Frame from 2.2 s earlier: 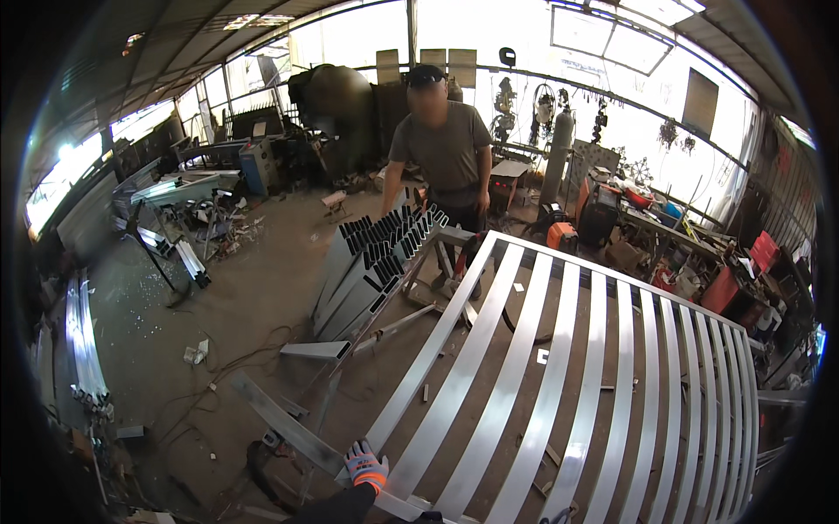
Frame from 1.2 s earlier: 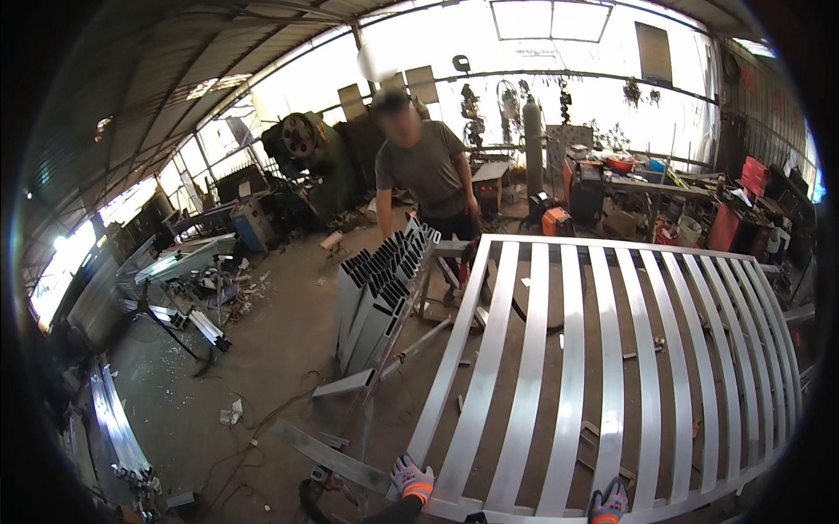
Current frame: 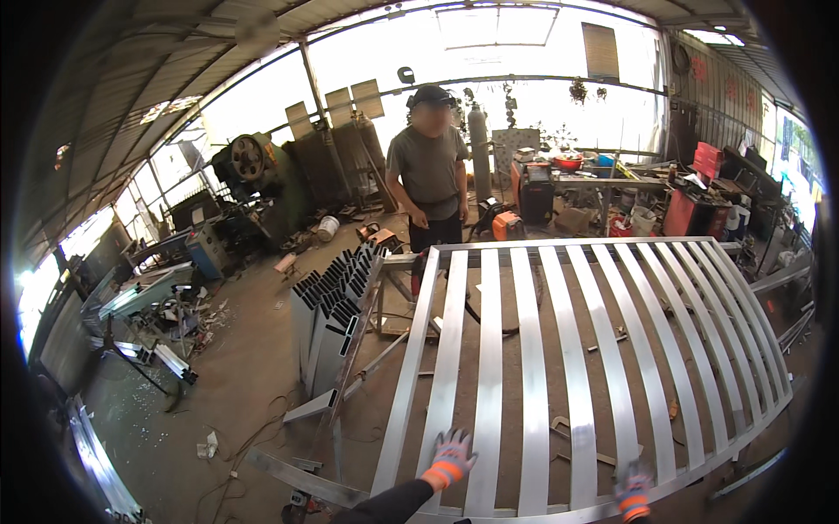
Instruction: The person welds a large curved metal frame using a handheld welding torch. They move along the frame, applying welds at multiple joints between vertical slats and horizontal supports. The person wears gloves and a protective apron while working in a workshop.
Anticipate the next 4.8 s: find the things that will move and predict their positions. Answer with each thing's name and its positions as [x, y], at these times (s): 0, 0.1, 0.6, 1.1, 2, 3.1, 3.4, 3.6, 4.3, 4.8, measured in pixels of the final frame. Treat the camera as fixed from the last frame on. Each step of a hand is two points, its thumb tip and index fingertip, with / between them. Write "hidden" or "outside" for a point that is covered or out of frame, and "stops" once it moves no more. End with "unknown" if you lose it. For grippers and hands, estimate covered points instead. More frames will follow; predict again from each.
handheld laser welding torch with cable: hidden hidden [322, 516] [322, 516] [280, 498] outside hidden hidden [595, 488] [576, 459]
left hand: [475, 455]/[467, 431] [461, 479]/[453, 456] [461, 505]/[447, 486] outside [264, 508]/[269, 514] outside outside [446, 511]/[439, 483] [432, 489]/[418, 466] [447, 492]/[433, 472]
right hand: [612, 498]/[629, 480] [578, 504]/[593, 484] [501, 515]/[501, 496] outside/[464, 516] outside unknown

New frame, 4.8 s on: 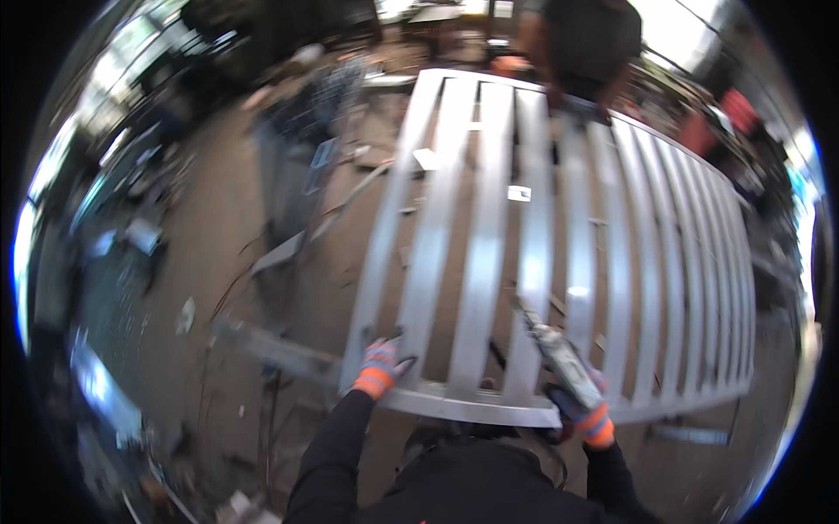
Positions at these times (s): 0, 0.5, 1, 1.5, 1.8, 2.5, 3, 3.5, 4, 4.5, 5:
handheld laser welding torch with cable: [562, 359] [511, 390] [495, 424] [500, 404] [492, 402] [490, 412] [634, 407] [621, 407] [594, 380] [563, 400] [572, 375]
left hand: [414, 363]/[400, 336] [411, 358]/[393, 324] [420, 379]/[389, 347] [416, 378]/[384, 347] [414, 378]/[384, 348] [412, 378]/[382, 348] [491, 407]/[497, 398] [506, 412]/[513, 403] [501, 413]/[510, 400] [503, 403]/[508, 386] [368, 354]/[361, 332]
right hand: [542, 389]/[553, 361] [491, 412]/[516, 370] [487, 439]/[499, 395] [494, 420]/[504, 379] [489, 419]/[495, 379] [489, 427]/[498, 385] [611, 418]/[627, 396] [600, 419]/[621, 394] [577, 398]/[599, 364] [549, 411]/[564, 382] [563, 398]/[558, 373]

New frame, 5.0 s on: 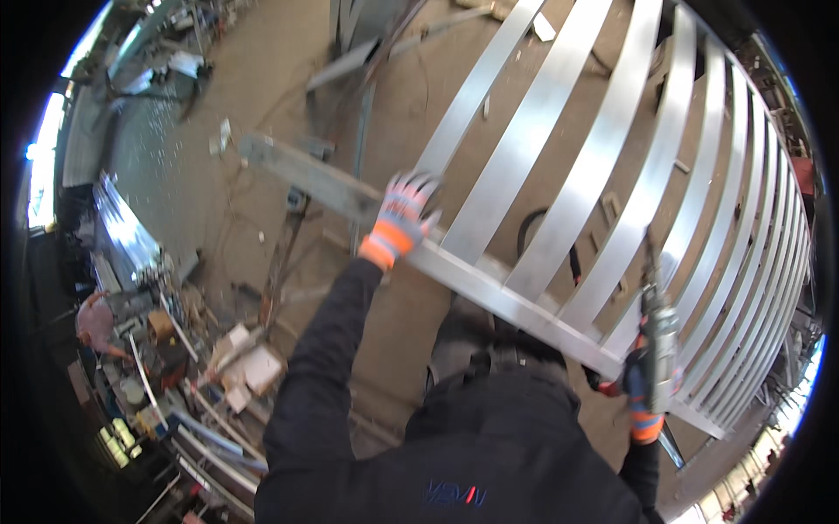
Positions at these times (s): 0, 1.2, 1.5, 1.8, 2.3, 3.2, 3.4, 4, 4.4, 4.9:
handheld laser welding torch with cable: [659, 343] [587, 313] [583, 323] [607, 345] [561, 291] [533, 282] [534, 286] [536, 287] [537, 288] [619, 289]
left hand: [437, 211]/[436, 179] [477, 225]/[500, 185] [477, 212]/[498, 183] [475, 222]/[495, 186] [482, 221]/[506, 203] [487, 218]/[506, 202] [487, 218]/[505, 202] [484, 218]/[501, 200] [483, 218]/[502, 203] [456, 188]/[466, 171]
right hand: [638, 362]/[648, 331] [578, 315]/[574, 292] [578, 319]/[574, 294] [595, 339]/[593, 314] [560, 325]/[543, 276] [535, 306]/[518, 269] [536, 307]/[523, 275] [536, 308]/[523, 277] [540, 323]/[519, 268] [593, 319]/[591, 285]

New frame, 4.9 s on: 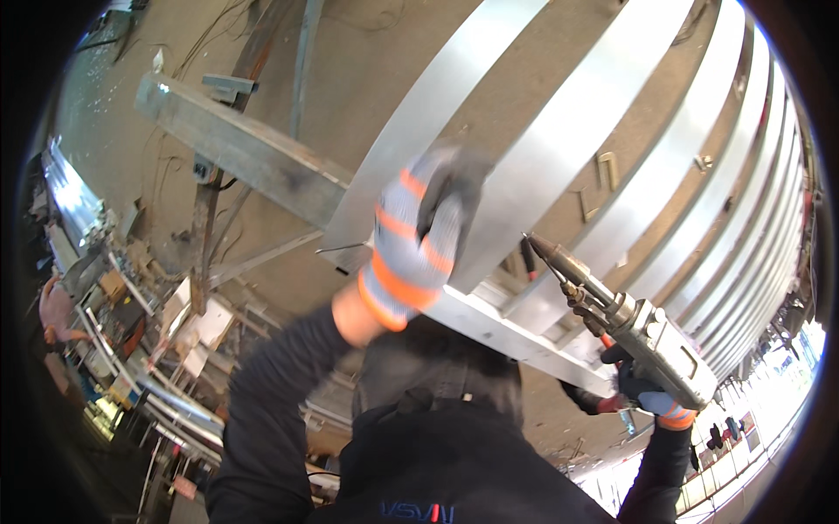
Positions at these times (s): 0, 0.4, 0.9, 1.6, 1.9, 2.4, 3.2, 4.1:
handheld laser welding torch with cable: [655, 347] [651, 381] [725, 415] [564, 347] [562, 335] [560, 336] [561, 332] [564, 330]
left hand: [471, 186]/[494, 153] [613, 284]/[612, 275] [549, 301]/[575, 271] [486, 199]/[517, 195] [487, 197]/[521, 194] [497, 197]/[517, 193] [495, 198]/[516, 194] [500, 199]/[522, 186]
right hand: [619, 379]/[621, 327] [601, 407]/[616, 357] [693, 441]/[718, 398] [566, 380]/[542, 315] [555, 367]/[532, 307] [556, 370]/[537, 308] [555, 359]/[540, 309] [555, 370]/[542, 310]

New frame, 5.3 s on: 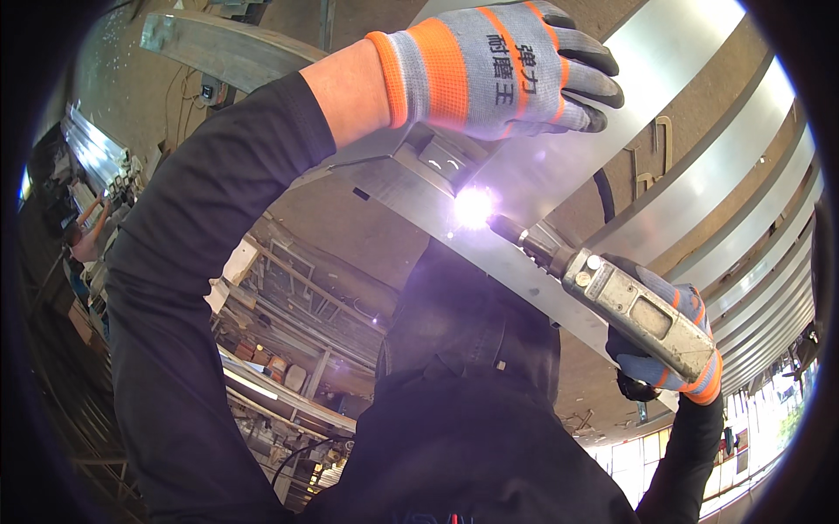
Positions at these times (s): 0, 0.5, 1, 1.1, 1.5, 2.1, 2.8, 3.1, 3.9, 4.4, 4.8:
handheld laser welding torch with cable: [632, 309] [635, 314] [638, 321] [639, 322] [642, 327] [644, 334] [678, 378] [658, 375] [651, 372] stops
left hand: [566, 122]/[602, 108] [564, 128]/[606, 113] [572, 104]/[622, 95] [567, 98]/[620, 90] [545, 104]/[607, 97] [559, 116]/[626, 118] [588, 223]/[635, 232] [601, 213]/[624, 227] [578, 215]/[627, 257] [584, 215]/[632, 260] [587, 217]/[632, 260]
right hand: [618, 346]/[608, 275] [622, 345]/[608, 273] [626, 334]/[609, 278] [627, 334]/[609, 279] [642, 337]/[616, 291] [642, 330]/[612, 300] [665, 385]/[667, 340] [653, 376]/[646, 339] [637, 393]/[645, 338] [634, 390]/[643, 338] [635, 390]/[638, 335]

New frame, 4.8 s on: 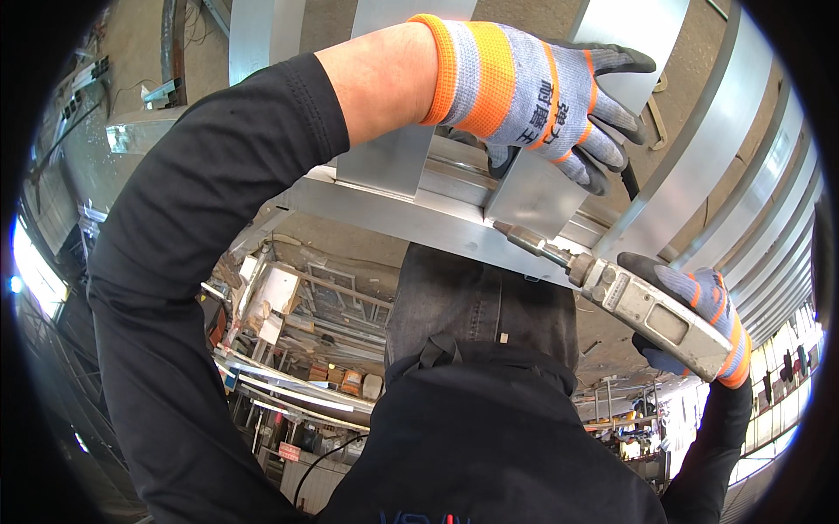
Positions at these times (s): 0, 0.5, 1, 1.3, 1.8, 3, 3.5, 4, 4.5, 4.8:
handheld laser welding torch with cable: [649, 312] [649, 306] [654, 309] [654, 307] [653, 304] [657, 305] [660, 308] [666, 311] stops
left hand: [520, 143]/[596, 175] [526, 145]/[599, 176] [533, 150]/[602, 180] [534, 149]/[601, 178] [534, 154]/[600, 183] [537, 146]/[606, 167] [541, 145]/[607, 165] [560, 144]/[619, 167] [560, 143]/[616, 166] [556, 140]/[610, 165]
right hand: [644, 341]/[626, 268] [634, 344]/[629, 257] [643, 341]/[633, 261] [644, 335]/[634, 260] [645, 321]/[627, 263] [653, 321]/[639, 260] [653, 339]/[641, 267] [656, 340]/[645, 270] [658, 345]/[649, 273] [657, 347]/[646, 274]

